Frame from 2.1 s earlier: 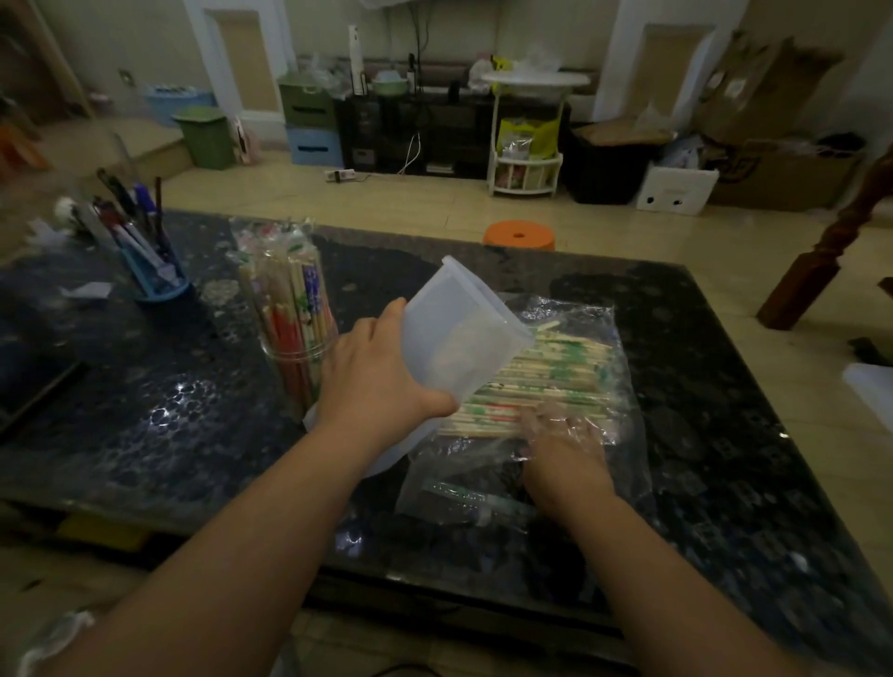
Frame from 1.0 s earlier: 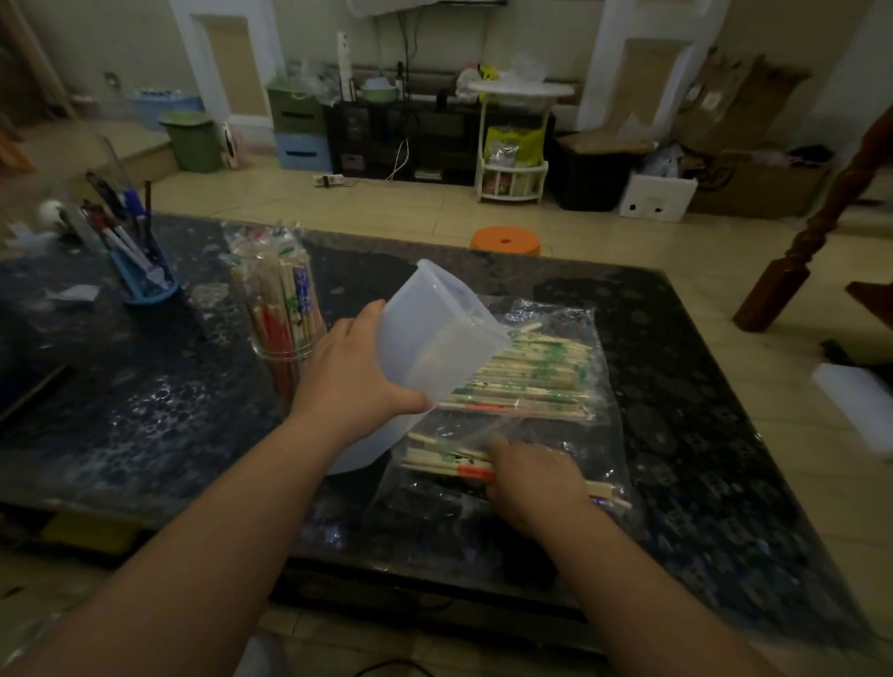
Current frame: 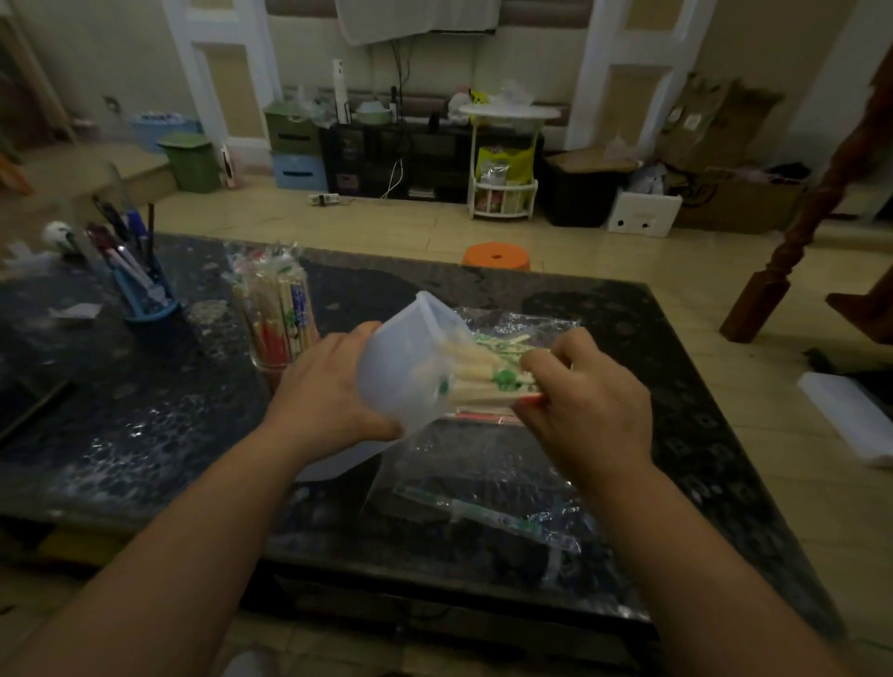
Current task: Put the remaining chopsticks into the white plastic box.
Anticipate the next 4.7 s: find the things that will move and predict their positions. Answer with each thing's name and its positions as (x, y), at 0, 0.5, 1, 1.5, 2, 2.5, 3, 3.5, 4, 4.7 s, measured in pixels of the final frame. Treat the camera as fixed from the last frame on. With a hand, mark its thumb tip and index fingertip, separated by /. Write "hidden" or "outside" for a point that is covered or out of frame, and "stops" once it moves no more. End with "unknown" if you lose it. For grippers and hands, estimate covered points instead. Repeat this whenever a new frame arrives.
bunch of wrapped chopsticks, red and green print: (513, 377) (601, 340) (510, 378) (419, 413) hidden hidden hidden hidden hidden hidden
bunch of wrapped chopsticks, green print: hidden hidden hidden hidden hidden hidden hidden (498, 425) (497, 432) (506, 465)
left hand: (405, 427)/(383, 322) (400, 427)/(393, 328) (392, 431)/(395, 331) (396, 431)/(398, 331) (392, 431)/(393, 336) (389, 416)/(375, 324) (390, 413)/(374, 322) stops
right hand: (511, 382)/(531, 368) (559, 320)/(553, 333) (541, 345)/(540, 347) (505, 364)/(494, 366) (508, 368)/(500, 363) (470, 473)/(475, 496) (493, 456)/(495, 409) (496, 437)/(487, 405) (489, 442)/(482, 415) (478, 458)/(474, 443)

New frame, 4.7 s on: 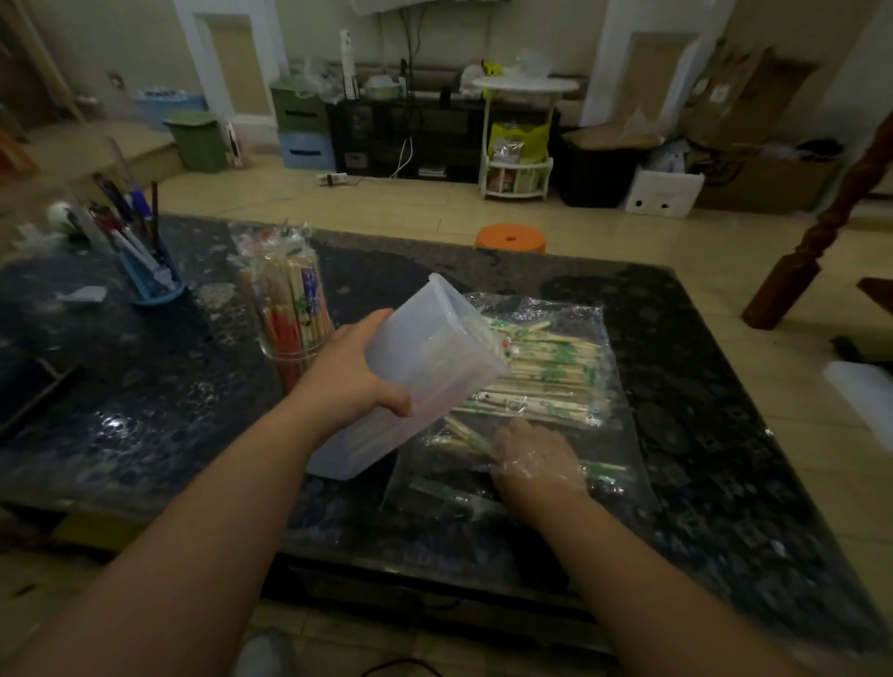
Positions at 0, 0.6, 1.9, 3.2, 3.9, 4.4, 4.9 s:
bunch of wrapped chopsticks, green print: (527, 459) (527, 488) (570, 357) hidden hidden hidden hidden
bunch of wrapped chopsticks, green print: hidden hidden hidden hidden hidden (527, 406) (525, 426)
right hand: (498, 452)/(493, 436) (491, 488)/(485, 472) (530, 349)/(533, 349) (548, 376)/(549, 386) (512, 481)/(505, 421) (515, 434)/(511, 386) (518, 437)/(503, 401)

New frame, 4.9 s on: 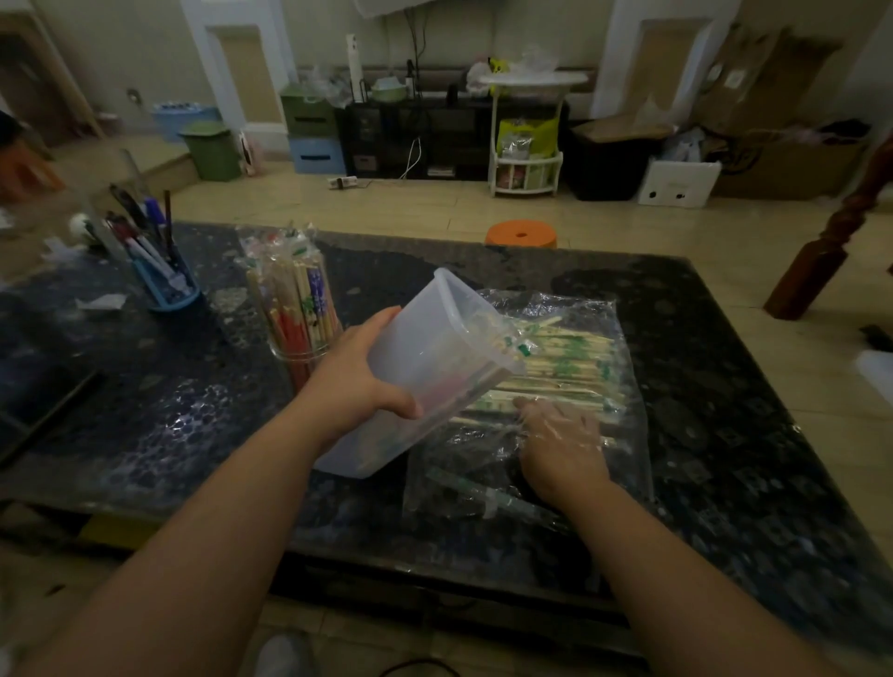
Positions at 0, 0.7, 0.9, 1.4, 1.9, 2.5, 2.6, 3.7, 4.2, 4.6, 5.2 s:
bunch of wrapped chopsticks, green print: (537, 423) (538, 463) (541, 472) (564, 481) (552, 373) (626, 331) (591, 344) (445, 400) hidden hidden hidden
right hand: (530, 434)/(515, 398) (501, 465)/(517, 437) (510, 471)/(519, 448) (515, 487)/(512, 472) (526, 385)/(541, 364) (607, 304)/(588, 325) (567, 325)/(558, 346) (534, 344)/(524, 342) (545, 390)/(537, 412) (517, 499)/(520, 501) (523, 445)/(526, 389)

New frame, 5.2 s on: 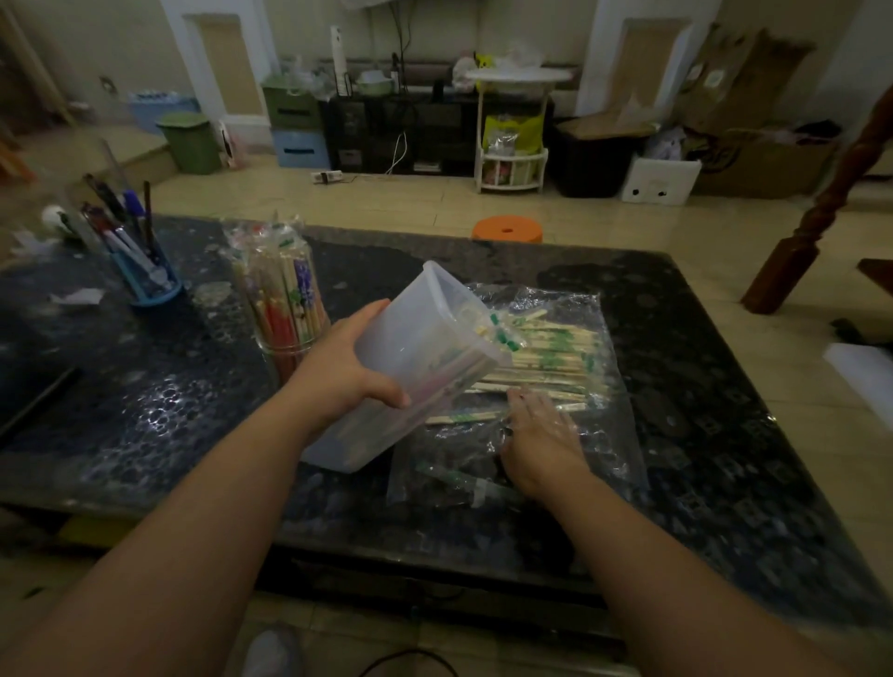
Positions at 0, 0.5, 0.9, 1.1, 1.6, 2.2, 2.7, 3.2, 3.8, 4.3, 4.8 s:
translucent white plastic box: (403, 367) (405, 366) (411, 368) (410, 369) (412, 369) (410, 370) (408, 372) (410, 371) (413, 372) (417, 376) (421, 377)
bunch of wrapped chopsticks, green print: hidden (517, 404) (522, 407) (522, 413) (512, 425) (505, 462) (541, 357) (620, 335) (646, 333) (499, 367) (437, 383)
right hand: (510, 435)/(513, 380) (494, 416)/(505, 393) (492, 425)/(505, 394) (492, 426)/(501, 399) (512, 427)/(498, 413) (504, 461)/(487, 437) (513, 372)/(530, 390) (648, 306)/(639, 318) (650, 315)/(636, 326) (593, 304)/(583, 309) (518, 332)/(505, 303)

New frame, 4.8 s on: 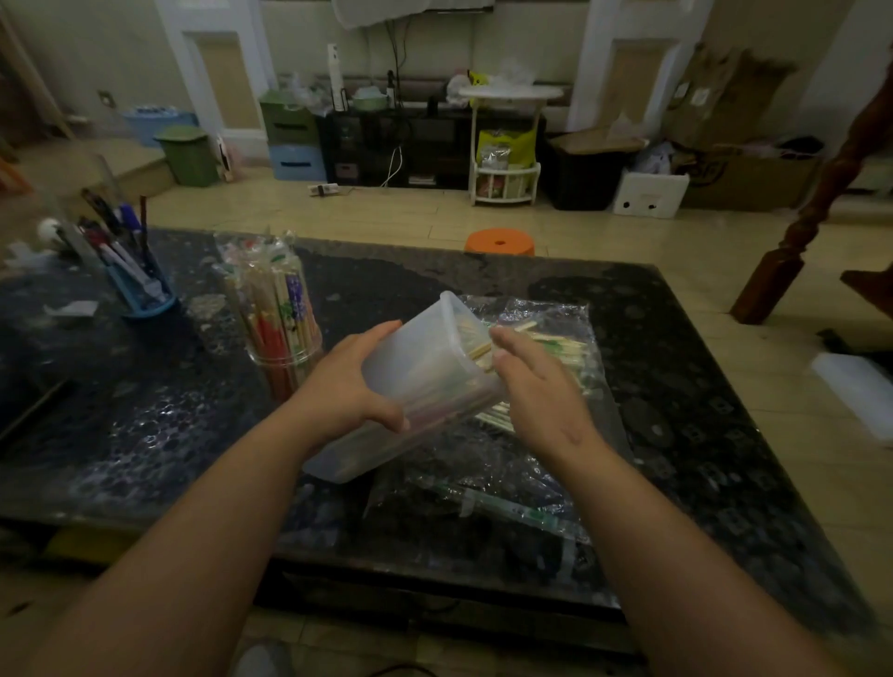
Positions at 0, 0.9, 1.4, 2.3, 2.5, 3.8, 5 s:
bunch of wrapped chopsticks, green print: hidden hidden (517, 424) (514, 445) (512, 450) (647, 348) (495, 373)
right hand: (502, 344)/(490, 316) (495, 487)/(495, 504) (520, 439)/(508, 392) (494, 452)/(489, 427) (512, 458)/(493, 431) (599, 306)/(569, 312) (594, 308)/(600, 307)

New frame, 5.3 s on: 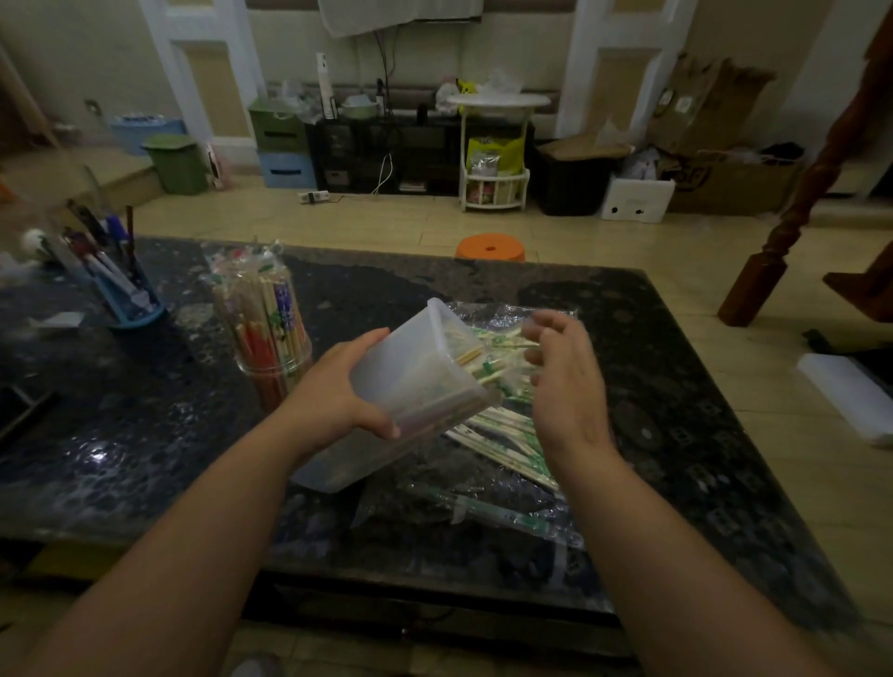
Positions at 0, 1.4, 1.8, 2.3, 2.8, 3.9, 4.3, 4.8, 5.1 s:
bunch of wrapped chopsticks, green print: hidden (509, 450) (507, 455) (510, 459) (482, 445) (605, 349) (529, 365) (433, 396) (430, 391)
left hand: (400, 431)/(389, 327) (394, 425)/(376, 324) (398, 425)/(381, 325) (398, 426)/(381, 327) (399, 426)/(380, 326) (397, 428)/(383, 326) (393, 450)/(402, 342) (391, 444)/(397, 333) (408, 448)/(404, 321)
right hand: (542, 327)/(523, 313) (497, 484)/(491, 431) (505, 466)/(495, 449) (501, 462)/(495, 450) (477, 446)/(511, 448) (544, 322)/(526, 326) (528, 332)/(536, 331) (533, 339)/(513, 319) (505, 359)/(493, 336)

